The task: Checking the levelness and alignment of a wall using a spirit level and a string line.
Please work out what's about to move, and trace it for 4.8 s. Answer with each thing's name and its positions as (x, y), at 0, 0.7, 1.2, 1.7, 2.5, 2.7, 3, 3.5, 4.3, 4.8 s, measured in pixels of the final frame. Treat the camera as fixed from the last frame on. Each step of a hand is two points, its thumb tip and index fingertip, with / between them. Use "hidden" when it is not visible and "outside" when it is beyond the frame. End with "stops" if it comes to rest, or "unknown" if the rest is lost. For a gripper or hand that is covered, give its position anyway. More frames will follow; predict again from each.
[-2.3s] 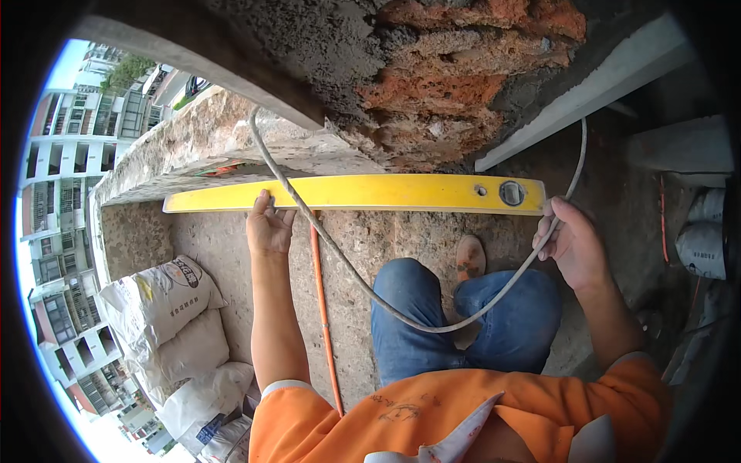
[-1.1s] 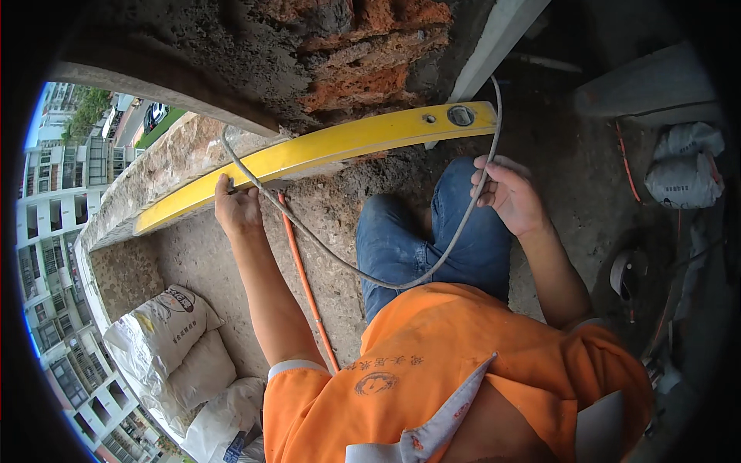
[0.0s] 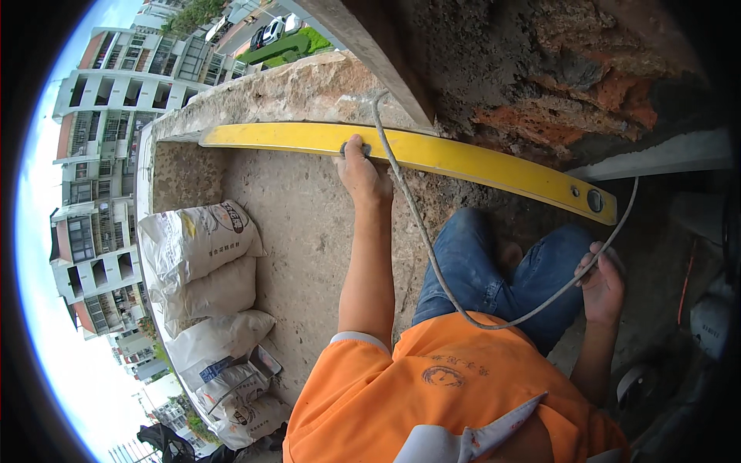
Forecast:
yellow spirit level: (357, 142) (339, 140) (334, 142) (334, 142) (339, 141) stops
left hand: (358, 138)/(352, 134) (331, 131)/(338, 132) (330, 136)/(325, 136) (335, 134)/(331, 135) (327, 137)/(333, 134) (333, 133)/(340, 132) stops
right hand: (606, 256)/(595, 247) (599, 256)/(588, 250) (591, 261)/(582, 251) (626, 234)/(622, 221) (637, 143)/(642, 133) (641, 146)/(647, 136) (641, 146)/(647, 136) (654, 141)/(656, 138) (664, 134)/(666, 138) (663, 134)/(665, 137)

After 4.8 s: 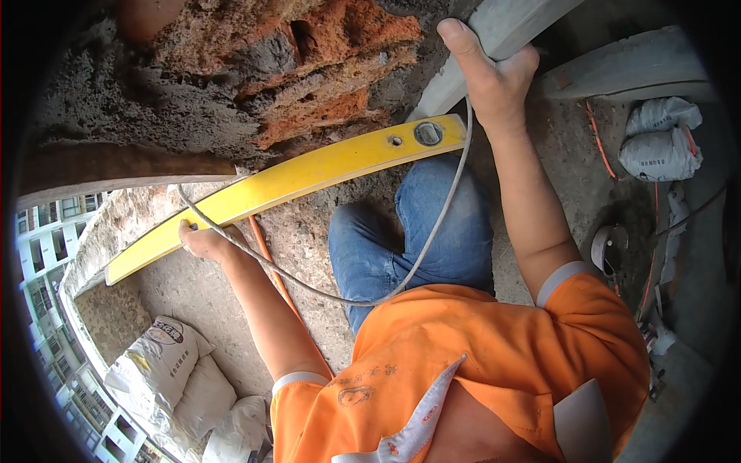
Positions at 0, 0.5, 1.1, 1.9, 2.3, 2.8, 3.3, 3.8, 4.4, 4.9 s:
yellow spirit level: (192, 219) (197, 214) (194, 217) (214, 239) (235, 273) (241, 364) (314, 462) hidden hidden hidden
left hand: (182, 219)/(190, 212) (183, 218)/(192, 208) (188, 216)/(193, 210) (212, 232)/(212, 232) (232, 268)/(237, 267) (224, 365)/(225, 374) outside unknown
right hand: (455, 26)/(468, 28) (466, 25)/(473, 20) (466, 23)/(474, 7) (464, 11)/(470, 6) (480, 5)/outside (490, 21)/(493, 1) unknown

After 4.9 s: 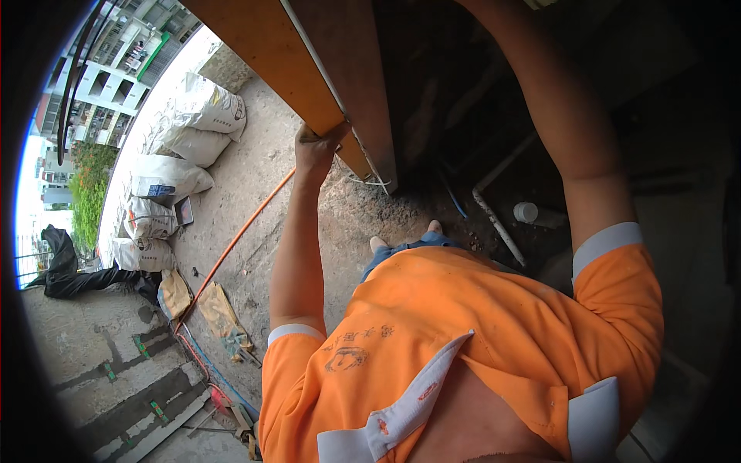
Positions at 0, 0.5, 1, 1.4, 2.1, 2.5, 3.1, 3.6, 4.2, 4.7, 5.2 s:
yellow spirit level: (325, 119) (323, 120) (320, 181) (375, 190) (406, 180) (421, 175) (417, 121) (424, 149) stops
left hand: (347, 123)/(338, 114) (350, 122)/(341, 111) (343, 180)/(336, 176) (397, 213)/(395, 209) (307, 16)/(260, 22) (300, 15)/(232, 9) (340, 0)/outside (361, 9)/outside (369, 6)/outside outside outside/(322, 0)
right hand: outside outside (405, 123)/(407, 112) (384, 199)/(390, 140) (416, 151)/(417, 139) (401, 135)/(401, 119) (429, 39)/(434, 28) unknown

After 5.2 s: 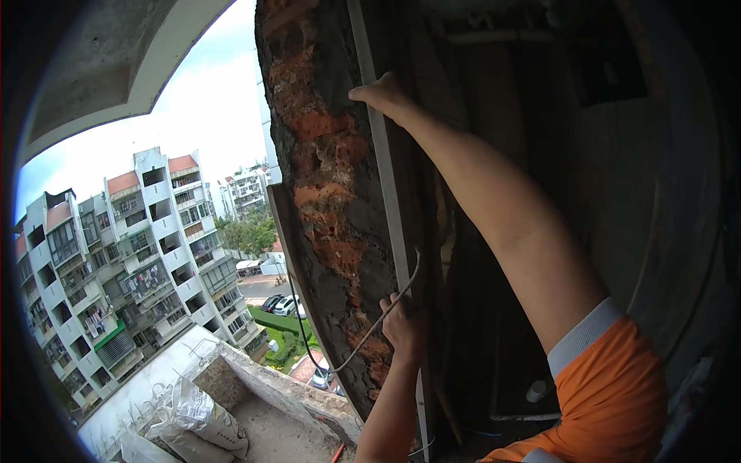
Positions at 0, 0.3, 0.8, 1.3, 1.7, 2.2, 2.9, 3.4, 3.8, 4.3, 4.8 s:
right hand: (351, 94)/(369, 97) (340, 89)/(367, 83) (381, 154)/(398, 143) (404, 249)/(402, 260) (403, 243)/(400, 255) (403, 240)/(400, 250) (404, 236)/(403, 246) (407, 244)/(403, 254) (412, 191)/(419, 184) (350, 94)/(370, 95) (357, 95)/(368, 92)

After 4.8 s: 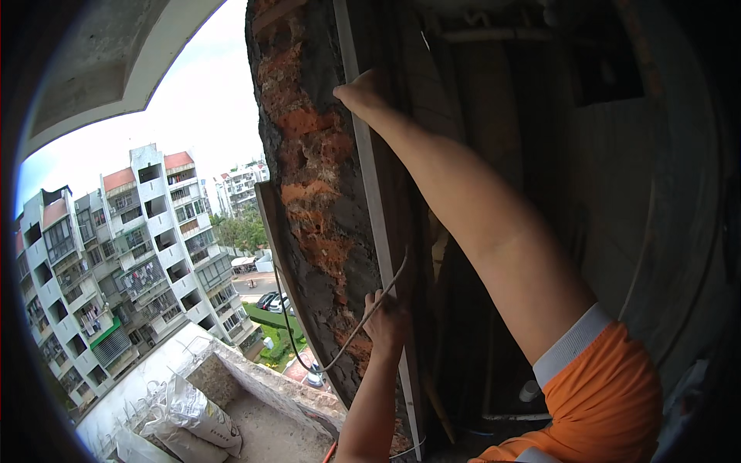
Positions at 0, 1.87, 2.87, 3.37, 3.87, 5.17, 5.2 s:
yellow spirit level: (438, 405) (438, 405) (433, 402) (442, 411) (429, 413) (369, 447) (371, 441)
left hand: (399, 298)/(388, 303) (399, 288)/(380, 288) (393, 295)/(370, 293) (455, 403)/(440, 403) (440, 409)/(432, 411) (376, 435)/(374, 438) (379, 427)/(378, 429)

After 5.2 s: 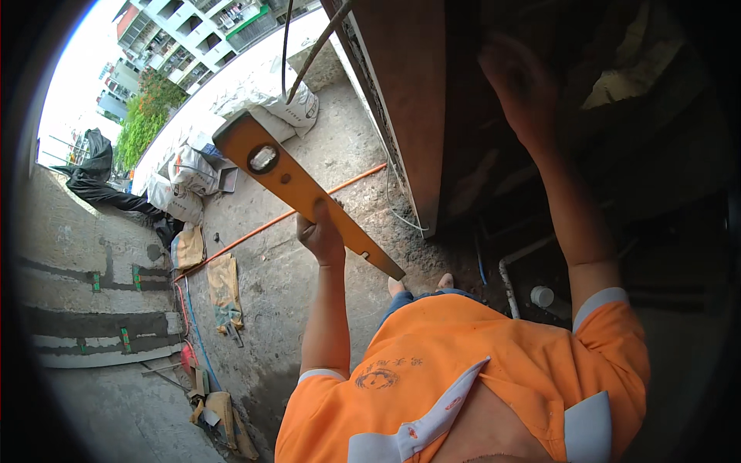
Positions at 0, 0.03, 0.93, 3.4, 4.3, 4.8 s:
yellow spirit level: (322, 208) (331, 203) (376, 155) (383, 158) (380, 161) (348, 186)
left hand: (310, 207)/(314, 207) (325, 201)/(328, 201) (382, 156)/(381, 154) (400, 145)/(386, 139) (396, 147)/(378, 140) (355, 173)/(345, 170)
right hand: (485, 78)/(492, 56) (476, 59)/(486, 35) (410, 20)/outside unknown

